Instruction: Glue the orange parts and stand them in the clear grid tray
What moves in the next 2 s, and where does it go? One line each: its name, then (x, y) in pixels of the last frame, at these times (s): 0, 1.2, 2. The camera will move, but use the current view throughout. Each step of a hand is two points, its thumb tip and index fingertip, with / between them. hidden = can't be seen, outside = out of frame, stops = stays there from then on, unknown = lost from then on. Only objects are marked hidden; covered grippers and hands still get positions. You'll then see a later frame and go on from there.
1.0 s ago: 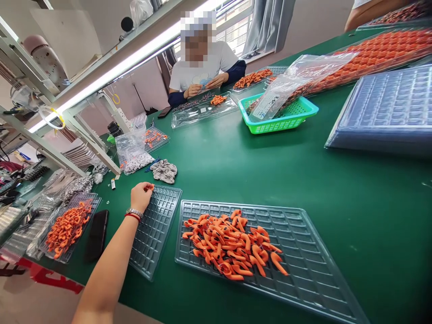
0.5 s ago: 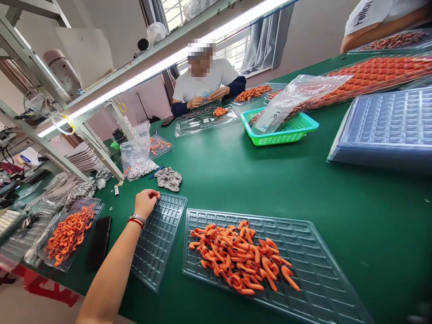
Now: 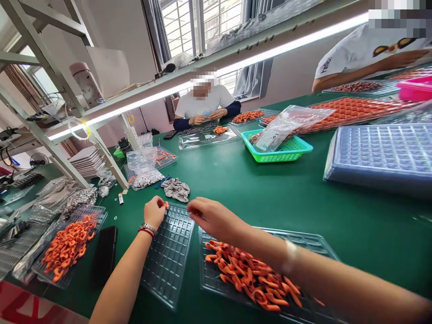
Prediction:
left hand: (167, 202)/(165, 204) (158, 199)/(156, 200) (167, 204)/(165, 203)

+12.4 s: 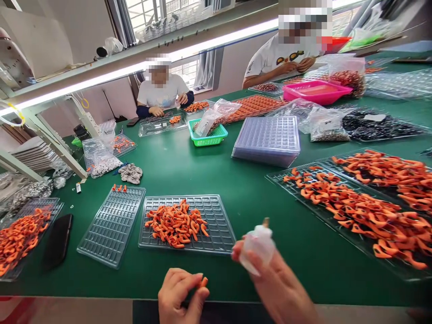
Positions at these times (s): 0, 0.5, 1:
translucent glue bottle: (257, 249) (284, 238) (281, 236)
orange plastic part: (203, 283) (202, 317) (201, 315)
left hand: (204, 290)/(206, 280) (203, 312)/(205, 320) (202, 313)/(206, 321)
right hand: (246, 248)/(239, 241) (268, 242)/(288, 225) (217, 314)/(204, 313)

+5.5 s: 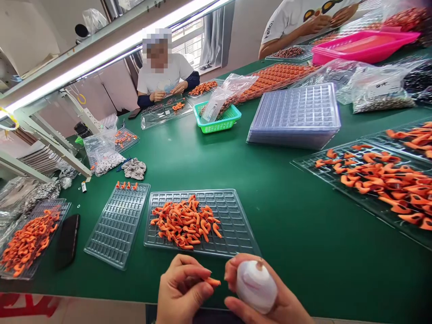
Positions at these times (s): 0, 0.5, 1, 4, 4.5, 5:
translucent glue bottle: hidden hidden (262, 301) hidden hidden outside
orange plastic part: (212, 282) (222, 301) outside (196, 295) (201, 316) outside
left hand: (212, 287)/(209, 276) (214, 302)/(216, 280) outside (192, 298)/(196, 294) (198, 321)/(201, 313) outside

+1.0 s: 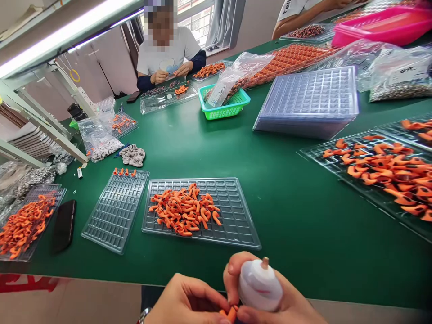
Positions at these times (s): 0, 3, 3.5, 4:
translucent glue bottle: (260, 285) hidden hidden outside
orange plastic part: (230, 314) (192, 279) (196, 298) (198, 304)
left hand: outside/(232, 313) (188, 282)/(192, 278) (193, 302)/(196, 295) (196, 310)/(199, 305)

